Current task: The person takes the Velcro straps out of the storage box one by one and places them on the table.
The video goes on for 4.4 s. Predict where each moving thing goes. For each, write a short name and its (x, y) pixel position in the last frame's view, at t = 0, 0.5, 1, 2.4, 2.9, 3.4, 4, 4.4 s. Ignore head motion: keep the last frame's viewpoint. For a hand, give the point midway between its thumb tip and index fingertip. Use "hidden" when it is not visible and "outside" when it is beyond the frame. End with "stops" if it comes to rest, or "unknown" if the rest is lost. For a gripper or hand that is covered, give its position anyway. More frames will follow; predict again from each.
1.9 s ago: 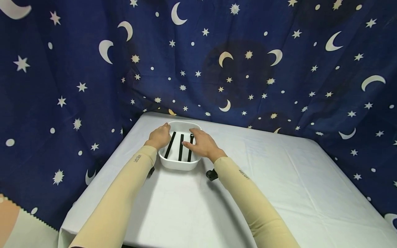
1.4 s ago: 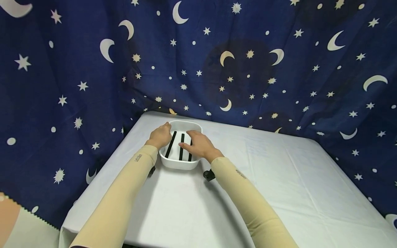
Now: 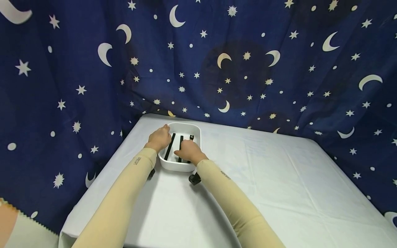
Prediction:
right hand: (184, 154) (187, 156) (188, 156) (189, 156) (189, 155) (188, 153) (187, 150) (192, 148)

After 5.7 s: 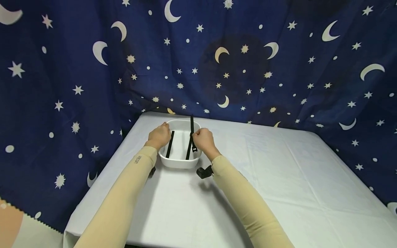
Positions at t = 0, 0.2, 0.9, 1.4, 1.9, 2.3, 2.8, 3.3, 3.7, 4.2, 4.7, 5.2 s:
black Velcro strap: (192, 133) (197, 132) (212, 135) (210, 136) (210, 141) (210, 144) (213, 145) (214, 147) (214, 146) (204, 142) stops
right hand: (202, 137) (206, 137) (218, 140) (221, 143) (222, 146) (222, 150) (222, 151) (221, 153) (220, 154) (218, 151) (216, 145) (213, 137)

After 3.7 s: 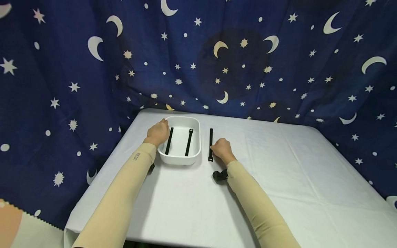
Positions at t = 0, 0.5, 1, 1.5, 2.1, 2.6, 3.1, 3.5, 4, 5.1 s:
black Velcro strap: (211, 145) (201, 140) stops
black Velcro strap: (189, 143) (189, 143) (189, 143) (189, 143) (189, 143) (189, 143) (189, 143) (189, 143) (189, 143) (184, 132)
right hand: (219, 151) (217, 148) (215, 141) (212, 134) (206, 130) (197, 129) (193, 136) (190, 140) (191, 143) (190, 147)

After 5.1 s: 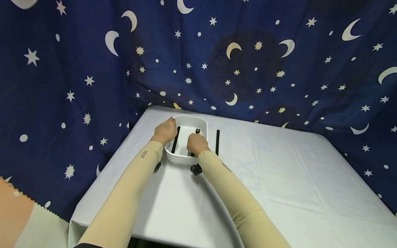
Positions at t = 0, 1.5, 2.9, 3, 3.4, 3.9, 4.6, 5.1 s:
black Velcro strap: (197, 134) (193, 134) (189, 138) (190, 138) (189, 137) (190, 136) (193, 135) (197, 133)
right hand: (198, 148) (197, 148) (197, 143) (198, 142) (198, 141) (198, 139) (198, 138) (203, 137)

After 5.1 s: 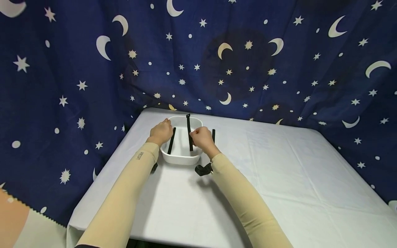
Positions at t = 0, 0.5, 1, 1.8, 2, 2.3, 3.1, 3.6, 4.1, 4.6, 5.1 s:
black Velcro strap: (189, 132) (196, 132) (207, 132) (219, 138) (221, 139) (225, 142) (226, 145) stops
right hand: (197, 137) (205, 136) (215, 137) (227, 141) (229, 143) (233, 146) (234, 149) (234, 149) stops

